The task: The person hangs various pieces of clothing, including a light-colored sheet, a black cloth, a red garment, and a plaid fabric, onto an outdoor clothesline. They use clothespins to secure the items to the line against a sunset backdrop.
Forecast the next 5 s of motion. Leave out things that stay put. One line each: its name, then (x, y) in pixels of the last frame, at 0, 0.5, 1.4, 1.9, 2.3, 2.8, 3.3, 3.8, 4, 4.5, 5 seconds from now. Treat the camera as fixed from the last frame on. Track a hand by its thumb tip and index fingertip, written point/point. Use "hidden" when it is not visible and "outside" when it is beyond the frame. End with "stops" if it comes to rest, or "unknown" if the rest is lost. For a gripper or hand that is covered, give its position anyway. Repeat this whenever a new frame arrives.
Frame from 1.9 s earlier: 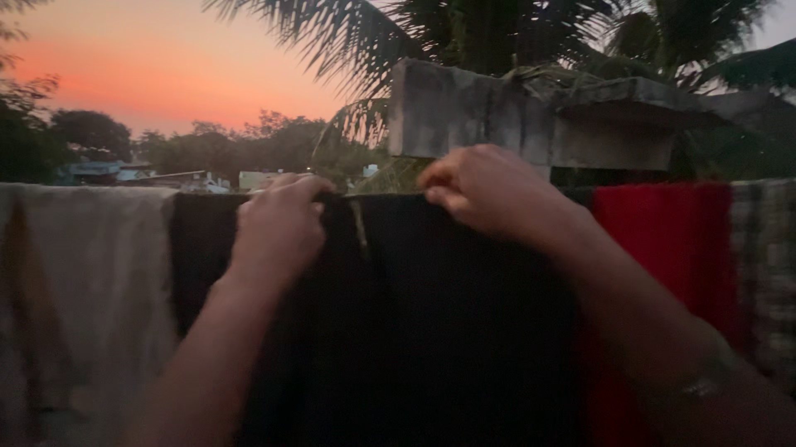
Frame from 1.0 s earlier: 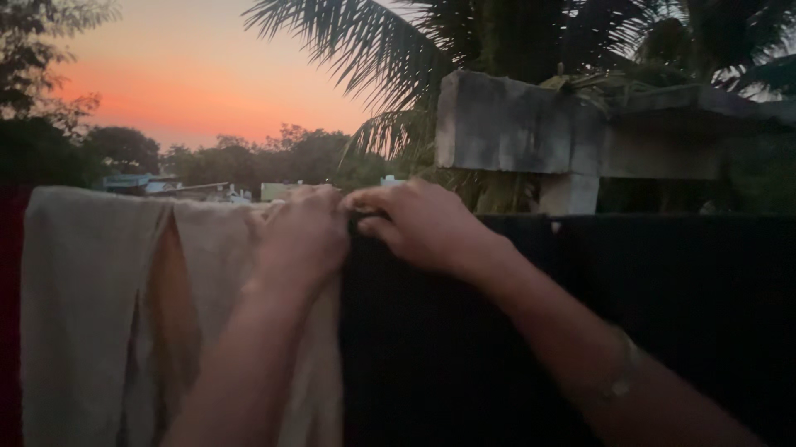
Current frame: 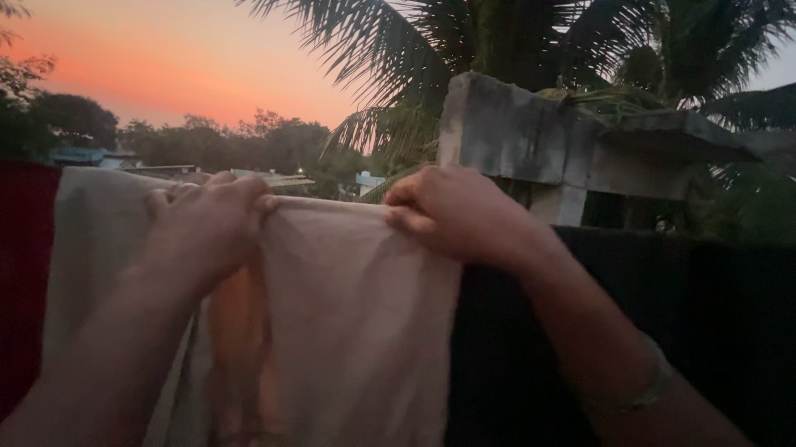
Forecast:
beige garment with orange lining: (261, 323) (261, 331) (254, 348) (290, 323) (304, 304) stops
sheer red cloth: (25, 286) (25, 286) (25, 286) outside outside (26, 265) (93, 278) (70, 275) (55, 273) (37, 286) outside
left hand: (268, 200)/(261, 198) (175, 186)/(173, 187) (87, 181)/(100, 182) (58, 192)/(50, 177) (17, 153)/(17, 98) (48, 171)/(71, 159) outside outside outside outside outside
right hand: (390, 218)/(390, 213) (269, 205)/(254, 194) (181, 198)/(179, 189) (191, 205)/(204, 197) (63, 163)/(55, 127) (111, 119)/(125, 129) (97, 45)/(112, 39) (80, 154)/(120, 174) outside outside outside

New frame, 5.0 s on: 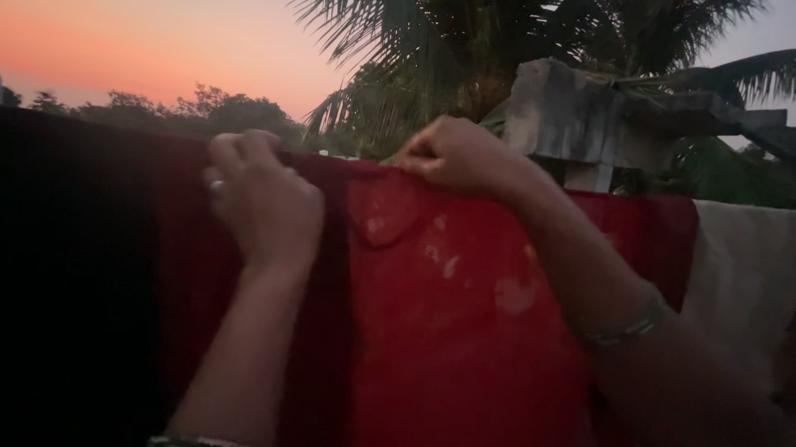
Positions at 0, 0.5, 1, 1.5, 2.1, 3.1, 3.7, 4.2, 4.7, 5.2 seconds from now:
sheer red cloth: (417, 304) (383, 288) (352, 273) (332, 244) (357, 227) (339, 244) (338, 239) (317, 223) (334, 234) (333, 245)
white clothespin: hidden outside outside outside (20, 87) (320, 147) (308, 123) (246, 103) (219, 131) (214, 147)
left hand: (287, 174)/(271, 147) (173, 145)/(178, 146) (144, 123)/(139, 134) (148, 135)/(138, 135) (149, 160)/(140, 150) (304, 181)/(309, 180) (305, 150)/(308, 151) (249, 143)/(256, 159) (236, 155)/(242, 168) (222, 166)/(222, 170)
right hand: (402, 161)/(391, 162) (314, 170)/(297, 164) (306, 181)/(306, 177) (84, 96)/(111, 114) (35, 106)/(45, 80) (356, 133)/(358, 146) (339, 109)/(343, 127) (295, 94)/(294, 105) (247, 133)/(249, 128) (233, 154)/(242, 136)

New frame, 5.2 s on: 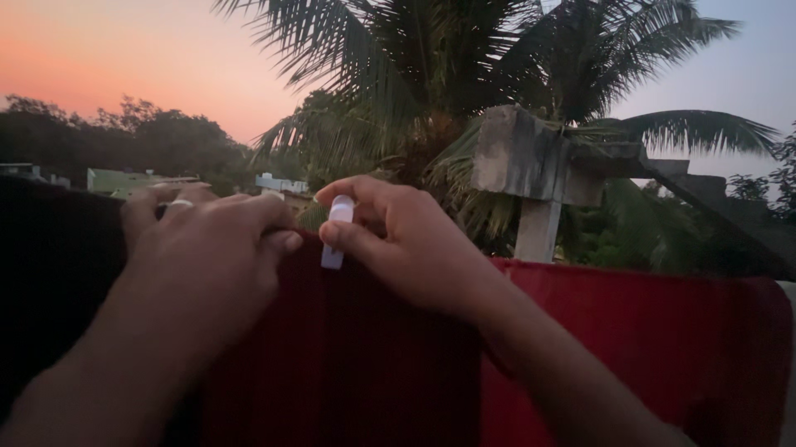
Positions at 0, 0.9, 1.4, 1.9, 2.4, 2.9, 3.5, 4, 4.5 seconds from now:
sheer red cloth: (485, 360) (295, 348) stops
black cloth: (56, 279) (56, 279) outside outside outside outside outside (2, 363) (2, 363)
white clothespin: (337, 232) (330, 228) (343, 221) (355, 214) stops
left hand: (291, 238)/(283, 241) (45, 187)/(50, 184) outside outside outside outside outside outside outside
right hand: (327, 230)/(322, 200) (307, 219)/(309, 190) (202, 220)/(224, 207) outside outside outside outside outside outside

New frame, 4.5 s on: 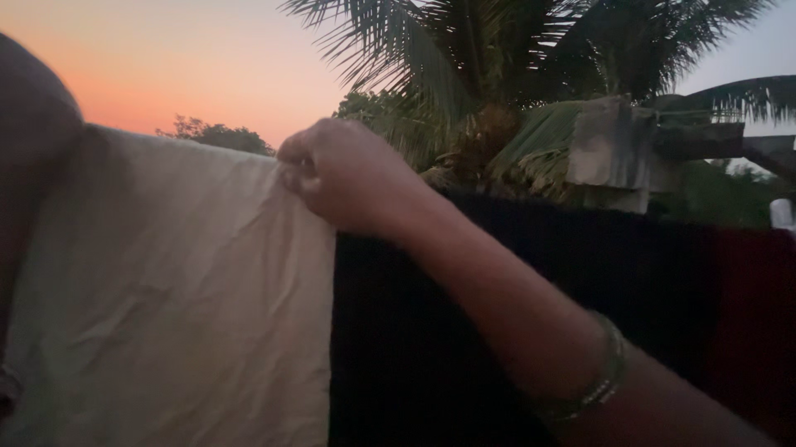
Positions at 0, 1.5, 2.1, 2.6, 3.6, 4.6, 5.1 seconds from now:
cream cloth: (174, 292) (135, 303) (158, 312) (200, 285) (249, 295) (254, 271) (240, 272)
yellow clothespin: hidden outside outside outside (199, 158) (195, 148) (218, 146)
left hand: (190, 113)/(163, 104) (254, 180)/(232, 126) (257, 181)/(245, 134) (206, 211)/(193, 142) (153, 152)/(178, 146) outside outside
right hand: (282, 171)/(278, 165) outside outside (20, 71)/(29, 72) (193, 122)/(188, 122) (178, 135)/(184, 138) (210, 131)/(220, 95)

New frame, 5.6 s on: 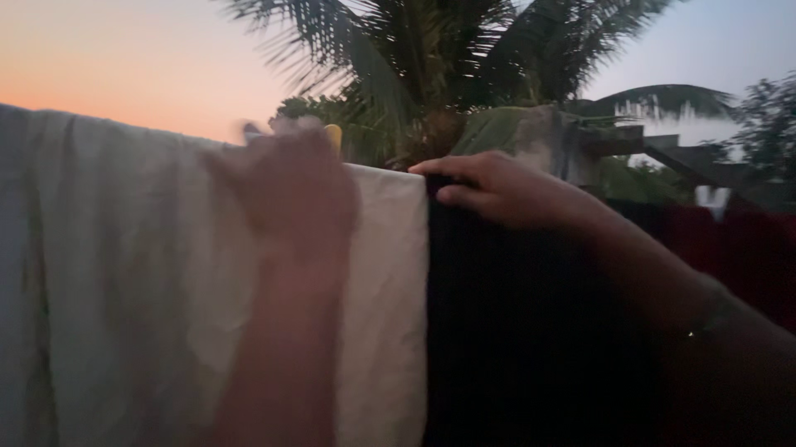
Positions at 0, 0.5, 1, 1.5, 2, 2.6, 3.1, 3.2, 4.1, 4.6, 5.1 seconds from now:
sheer red cloth: (740, 267) (740, 267) (740, 267) (740, 267) outside outside outside outside outside outside outside
left hand: (314, 153)/(296, 139) (411, 151)/(380, 117) (556, 185)/(536, 182) (642, 201)/(620, 187) (713, 215)/(687, 203) (679, 194)/(666, 201) (677, 193)/(653, 198) (678, 193)/(657, 195) (748, 211)/(729, 181) (755, 215)/(745, 202) (777, 206)/(763, 207)
right hand: (441, 197)/(413, 168) (509, 198)/(482, 179) (573, 197)/(551, 191) (647, 202)/(626, 195) (700, 211)/(691, 207) (683, 198)/(666, 201) (679, 194)/(661, 198) (683, 189)/(667, 192) (754, 212)/(719, 205) (788, 202)/(745, 204) (789, 202)/(760, 199)

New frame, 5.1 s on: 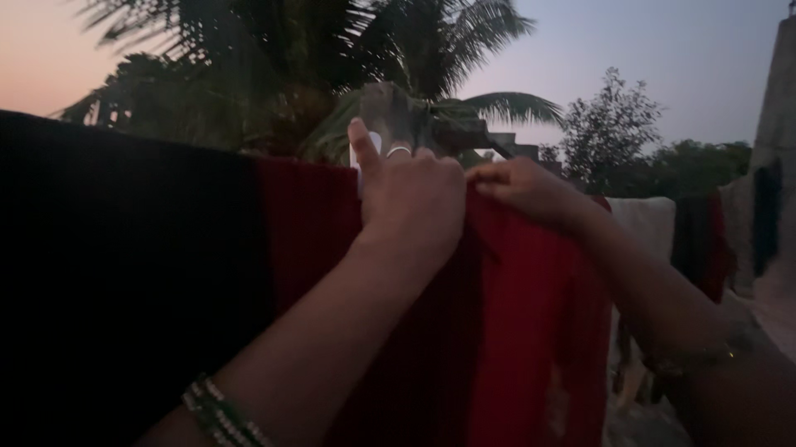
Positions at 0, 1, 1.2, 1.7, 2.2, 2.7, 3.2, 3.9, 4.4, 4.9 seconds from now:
sheer red cloth: (448, 317) (457, 311) (449, 298) (452, 296) (447, 296) (451, 299) (513, 286) (578, 262) (627, 257) (617, 257)
left hand: (437, 191)/(432, 192) (485, 216)/(466, 198) (495, 206)/(485, 190) (484, 214)/(478, 217) (480, 215)/(475, 222) (475, 208)/(469, 216) (479, 214)/(477, 203) (538, 212)/(534, 210) (558, 204)/(556, 192) (594, 208)/(586, 196)
right hand: (481, 189)/(462, 184) (543, 209)/(530, 198) (532, 208)/(514, 193) (545, 214)/(530, 206) (544, 214)/(527, 205) (546, 209)/(530, 206) (531, 216)/(520, 209) (543, 215)/(528, 208) (569, 204)/(546, 195) (601, 202)/(582, 192)

